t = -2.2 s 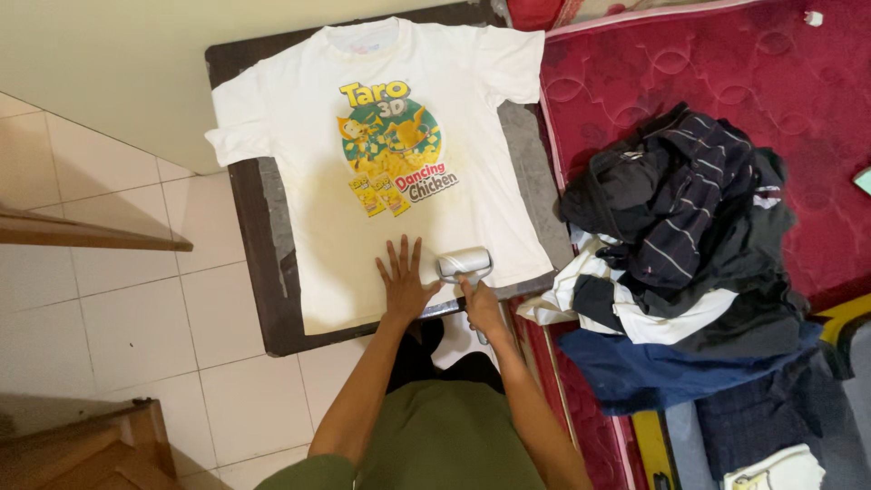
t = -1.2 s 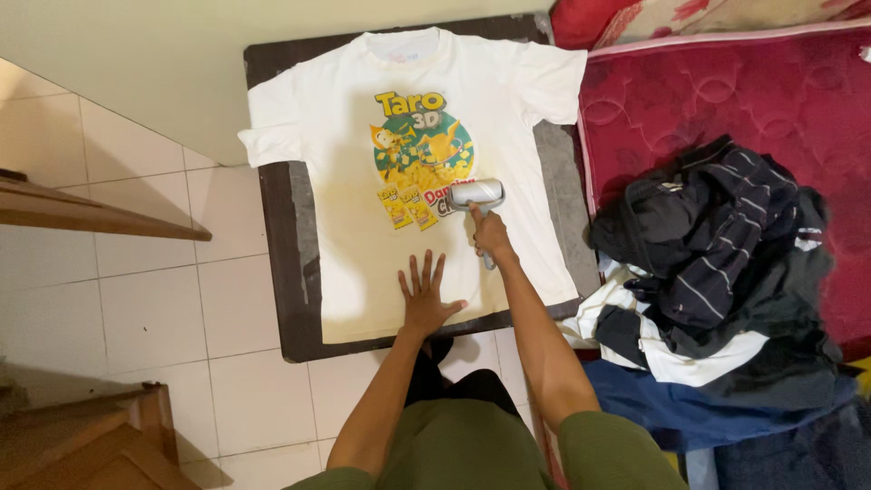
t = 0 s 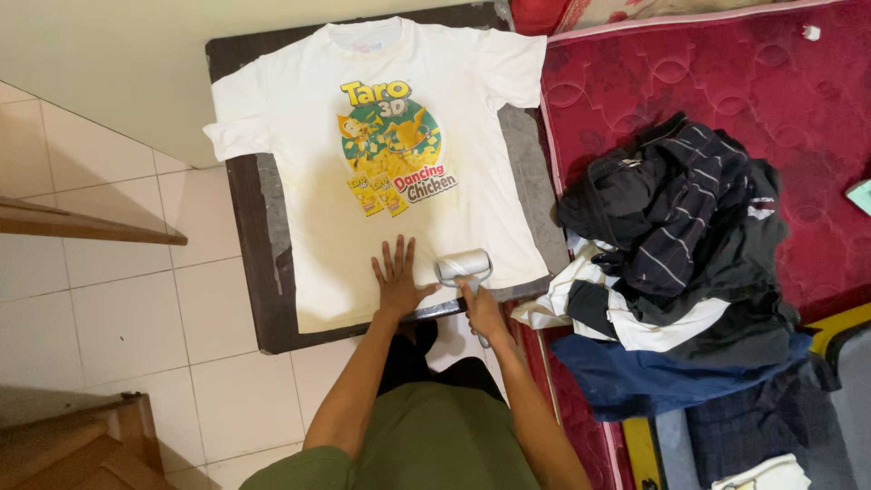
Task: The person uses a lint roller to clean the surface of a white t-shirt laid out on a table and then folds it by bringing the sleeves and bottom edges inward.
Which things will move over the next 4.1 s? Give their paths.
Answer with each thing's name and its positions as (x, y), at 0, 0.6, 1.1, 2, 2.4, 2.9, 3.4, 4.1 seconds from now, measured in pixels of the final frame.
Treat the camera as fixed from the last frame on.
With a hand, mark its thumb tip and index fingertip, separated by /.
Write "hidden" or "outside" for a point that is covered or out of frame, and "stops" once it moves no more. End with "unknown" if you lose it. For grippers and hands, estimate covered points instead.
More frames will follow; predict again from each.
gray-handled lint roller: (464, 271) (456, 229) (446, 177) (433, 134) (425, 104) (418, 64) (410, 23) outside
left hand: (441, 289)/(410, 240) (443, 286)/(412, 240) (445, 281)/(413, 235) (423, 201)/(394, 146) (398, 161)/(391, 142) (385, 135)/(378, 109) stops
right hand: (461, 282)/(467, 298) (452, 237)/(463, 258) (440, 185)/(449, 208) (429, 141)/(434, 166) (422, 109)/(434, 139) (416, 73)/(425, 105) (406, 29)/(411, 61) (438, 4)/(442, 33)

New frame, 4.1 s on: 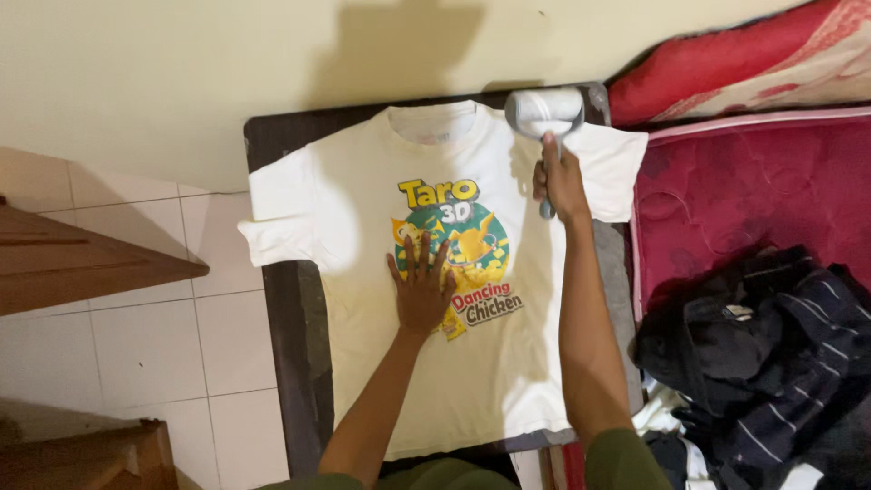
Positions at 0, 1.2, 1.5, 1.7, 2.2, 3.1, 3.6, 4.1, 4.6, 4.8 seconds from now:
gray-handled lint roller: (546, 118) (605, 410) (581, 413) (526, 432) (516, 452) (504, 364) (506, 421) (504, 389) (496, 317) (493, 318)
left hand: (450, 272)/(445, 241) (390, 402)/(375, 371) (435, 422)/(417, 391) (484, 455)/(462, 411) (482, 459)/(458, 406) (484, 451)/(456, 396) (479, 422)/(448, 371) (482, 434)/(449, 372) stops
right hand: (548, 135)/(545, 163) (597, 440)/(613, 419) (571, 447)/(573, 436) (527, 462)/(541, 443) (514, 477)/(522, 476) (495, 386)/(503, 392) (500, 440)/(502, 446) (496, 408)/(504, 417) (487, 328)/(493, 352) (488, 328)/(492, 347)

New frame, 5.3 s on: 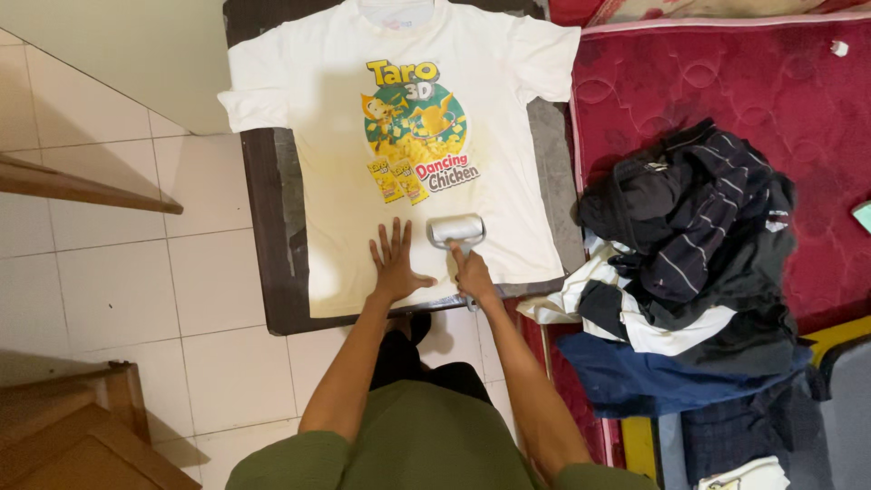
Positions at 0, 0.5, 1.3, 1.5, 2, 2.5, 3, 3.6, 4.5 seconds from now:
gray-handled lint roller: (456, 234) (459, 274) (453, 194) (449, 180) (442, 151) (432, 95) (426, 32) outside (536, 201)
left hand: (436, 285)/(406, 224) (428, 281)/(404, 224) (437, 282)/(407, 225) (422, 255)/(409, 224) (409, 160)/(399, 129) (402, 144)/(395, 113) (403, 140)/(396, 108) (401, 140)/(394, 108) (374, 167)/(374, 142)
right hand: (452, 244)/(459, 267) (456, 287)/(461, 306) (445, 203)/(452, 227) (444, 188)/(451, 213) (437, 157)/(443, 187) (427, 104)/(436, 132) (423, 42)/(425, 72) outside/(437, 11) (529, 216)/(525, 223)

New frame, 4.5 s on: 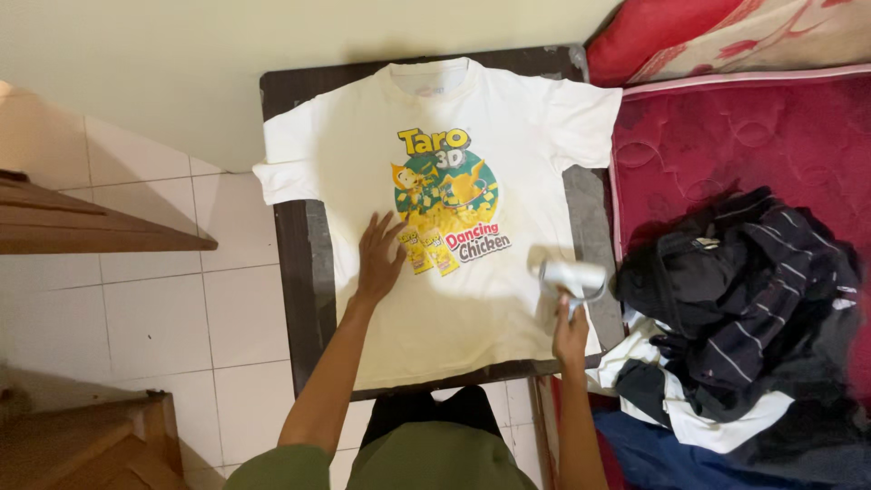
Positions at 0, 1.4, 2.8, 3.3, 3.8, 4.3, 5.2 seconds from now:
gray-handled lint roller: (572, 282) (487, 350) (462, 307) (461, 336) (457, 288) (446, 239) (445, 131)
left hand: (403, 247)/(403, 222) (431, 378)/(394, 326) (431, 381)/(393, 323) (415, 349)/(392, 321) (431, 316)/(409, 278) (412, 258)/(400, 229) (398, 214)/(393, 185)
right hand: (563, 300)/(558, 301) (486, 375)/(501, 356) (457, 316)/(460, 345) (457, 347)/(462, 380) (451, 295)/(456, 329) (441, 245)/(445, 277) (438, 141)/(442, 179)

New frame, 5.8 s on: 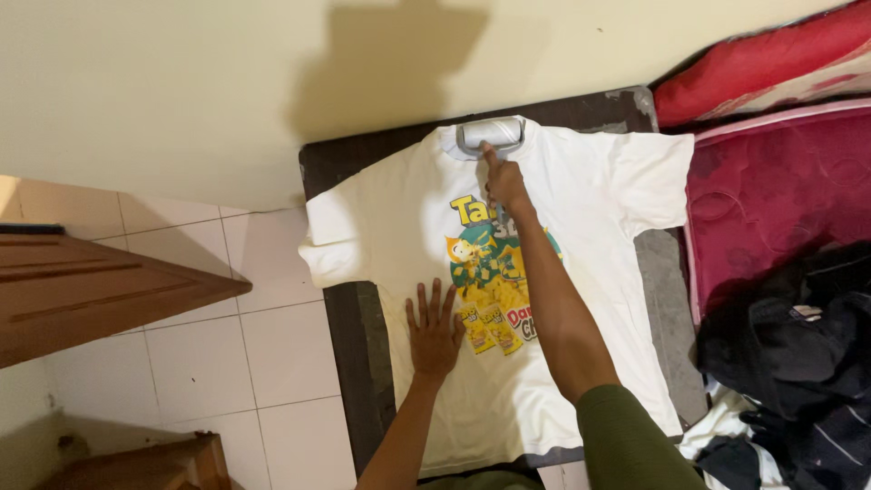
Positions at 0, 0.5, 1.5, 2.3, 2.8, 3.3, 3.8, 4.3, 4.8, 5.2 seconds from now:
gray-handled lint roller: (490, 137) (523, 126) (652, 415) (549, 472) outside outside (523, 460) (519, 462) (512, 401) (508, 381)
left hand: (457, 314)/(451, 285) (456, 318)/(448, 290) (468, 450)/(445, 411) outside outside/(465, 480) outside/(457, 462) outside/(462, 451) outside/(469, 442) outside/(469, 442) (486, 470)/(466, 437)
right hand: (486, 146)/(484, 171) (532, 135)/(528, 169) (641, 442)/(663, 416) outside/(571, 465) outside outside (520, 469)/outside (517, 473)/outside (509, 410)/(510, 433) (503, 389)/(508, 412)

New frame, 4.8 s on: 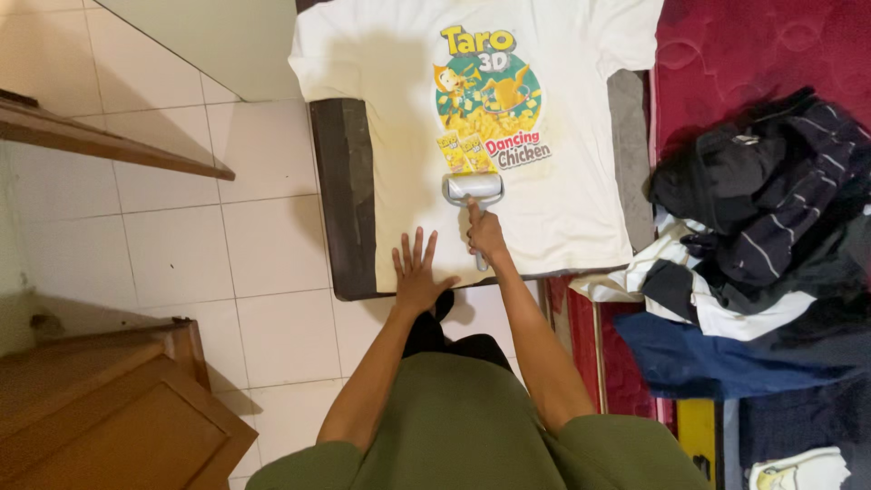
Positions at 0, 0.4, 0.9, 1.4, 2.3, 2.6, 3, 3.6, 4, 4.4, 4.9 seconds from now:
gray-handled lint roller: (474, 192) (471, 173) (470, 172) (467, 118) (463, 79) (461, 38) outside outside outside (547, 4) (596, 99)
left hand: (459, 281)/(433, 234) (447, 262)/(430, 229) (444, 214)/(426, 155) (443, 206)/(427, 149) (440, 125)/(427, 86) (416, 85)/(407, 54) (417, 80)/(407, 47) (416, 74)/(406, 40) (412, 78)/(403, 47) (394, 66)/(387, 38) (333, 44)/(312, 18)
right hand: (470, 199)/(471, 226) (466, 178)/(469, 207) (468, 179)/(468, 207) (465, 124)/(460, 153) (461, 84)/(460, 115) (458, 44)/(459, 80) outside/(454, 38) outside outside (530, 28)/(528, 34) (576, 118)/(597, 102)

